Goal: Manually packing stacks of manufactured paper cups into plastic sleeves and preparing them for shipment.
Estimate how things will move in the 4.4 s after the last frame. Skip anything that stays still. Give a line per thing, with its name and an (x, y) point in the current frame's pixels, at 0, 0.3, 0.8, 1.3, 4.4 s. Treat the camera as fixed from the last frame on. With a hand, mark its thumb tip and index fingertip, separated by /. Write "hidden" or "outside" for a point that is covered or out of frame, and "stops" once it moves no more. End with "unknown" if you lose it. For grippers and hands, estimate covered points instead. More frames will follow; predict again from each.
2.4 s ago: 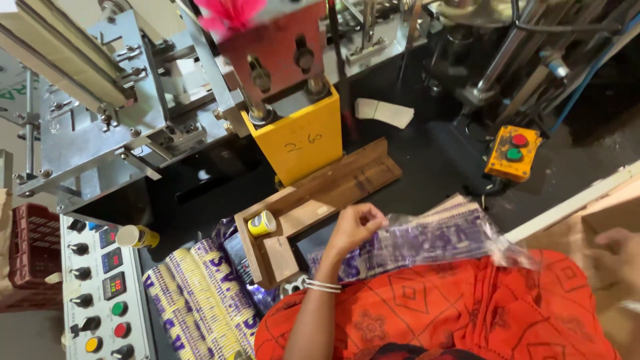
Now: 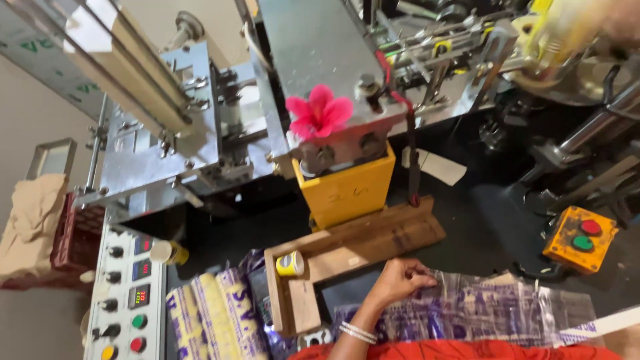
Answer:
long stack of yellow paper cups: hidden (421, 220) (342, 259) stops
clear plastic sleeve with purple print: (505, 305) (503, 312) (507, 306) (487, 310) (491, 331)
left hand: (431, 280)/(426, 277) (423, 287)/(424, 276) (437, 284)/(433, 276) (425, 291)/(417, 289) (420, 297)/(414, 296)

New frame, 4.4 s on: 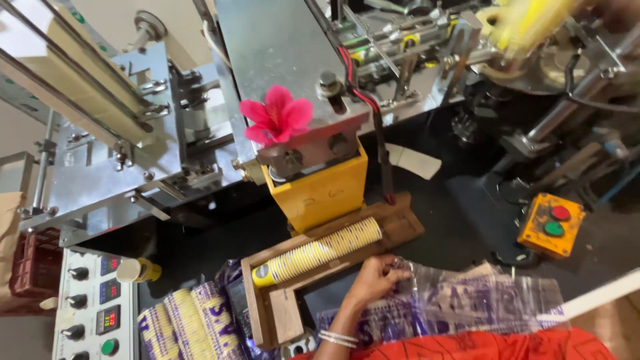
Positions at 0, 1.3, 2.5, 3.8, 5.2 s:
long stack of yellow paper cups: (318, 252) (349, 235) (363, 235) hidden outside
clear plastic sleeve with purple print: (480, 298) (398, 270) (357, 273) outside outside
single yellow paper cup: (263, 274) (263, 274) (294, 247) hidden hidden
left hand: (410, 273)/(404, 273) (379, 250)/(380, 251) (297, 241)/(289, 248) outside outside
right hand: (566, 84)/(580, 57) (396, 215)/(394, 210) (390, 243)/(393, 215) outside/(497, 359) unknown

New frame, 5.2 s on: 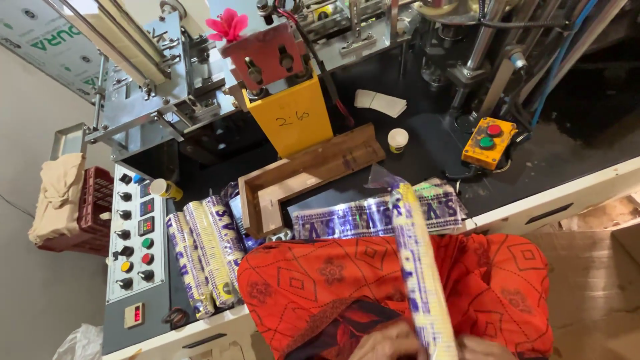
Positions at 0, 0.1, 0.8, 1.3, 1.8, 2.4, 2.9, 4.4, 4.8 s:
long stack of yellow paper cups: (422, 275) (415, 274) (357, 193) (416, 236) (446, 262) (412, 83) (374, 243) (411, 241) (405, 278)
clear plastic sleeve with purple print: (418, 265) (413, 267) (357, 193) (416, 236) (446, 262) (417, 93) (374, 243) (411, 241) (405, 278)
left hand: (417, 313)/(416, 305) (418, 308)/(415, 299) (425, 232)/(420, 227) (384, 200)/(392, 201) (371, 205)/(369, 176) (411, 208)/(407, 219) (381, 188)/(394, 210) (401, 214)/(401, 203) (410, 237)/(409, 232)

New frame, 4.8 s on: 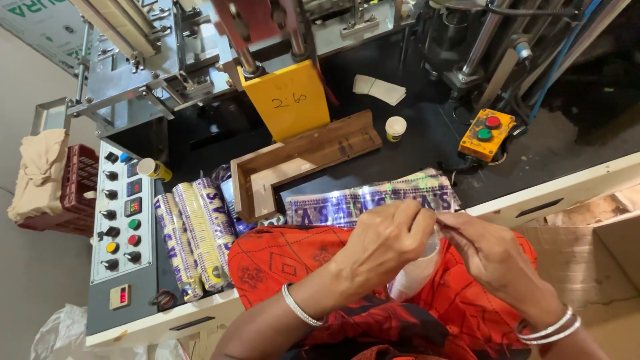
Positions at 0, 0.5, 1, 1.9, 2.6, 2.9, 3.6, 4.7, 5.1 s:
long stack of yellow paper cups: (415, 268) (406, 272) (364, 218) (276, 215) (185, 214) (192, 212) (197, 224) stops
clear plastic sleeve with purple print: (415, 268) (406, 272) (364, 218) (276, 215) (185, 214) (192, 212) (197, 224) stops
clear plastic sleeve with purple print: hidden hidden hidden hidden (382, 207) (380, 203) (377, 203) (384, 202) (402, 226)
single yellow paper cup: (395, 129) (395, 129) (395, 129) (315, 153) (252, 166) stops
left hand: (420, 227)/(420, 222) (401, 243)/(405, 241) (377, 264)/(368, 221) (315, 236)/(318, 225) (213, 219)/(183, 220) (223, 231)/(192, 209) (330, 217)/(327, 192) (369, 205)/(355, 178) (396, 217)/(392, 216)
right hand: (449, 234)/(444, 214) (451, 266)/(447, 252) (417, 168)/(410, 171) (329, 155)/(327, 149) (392, 196)/(393, 189) (454, 215)/(454, 209) (439, 200)/(438, 196) (410, 213)/(414, 214) (412, 228)/(415, 223)

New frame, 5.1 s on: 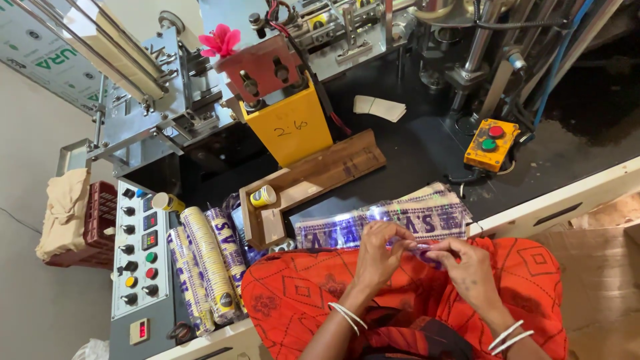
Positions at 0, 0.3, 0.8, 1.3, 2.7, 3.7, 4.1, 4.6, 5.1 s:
clear plastic sleeve with purple print: (420, 250) (421, 252) (418, 256) (418, 254) (414, 257) (397, 226) (411, 254) (436, 253) (427, 261)
left hand: (412, 242)/(408, 241) (409, 244)/(400, 229) (409, 245)/(403, 242) (410, 246)/(406, 244) (413, 252)/(414, 246) (396, 257)/(394, 258) (392, 249)/(396, 244) (306, 227)/(308, 229) (359, 225)/(356, 225)
right hand: (431, 251)/(433, 246) (428, 249)/(432, 255) (429, 253)/(432, 259) (423, 254)/(429, 260) (421, 265)/(428, 265) (443, 230)/(444, 229) (409, 269)/(399, 238) (544, 249)/(545, 246) (444, 251)/(450, 232)

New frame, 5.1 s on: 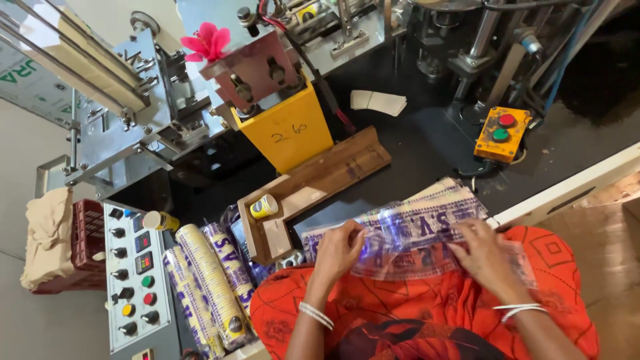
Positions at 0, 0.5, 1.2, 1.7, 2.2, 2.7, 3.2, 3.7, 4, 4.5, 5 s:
clear plastic sleeve with purple print: (435, 260) (433, 245) (436, 248) (434, 246) (436, 245) stops
left hand: (363, 229)/(359, 229) (368, 207)/(363, 212) (370, 210)/(363, 212) stops
right hand: (451, 246)/(455, 226) (455, 245)/(455, 232) (461, 251)/(460, 238) stops

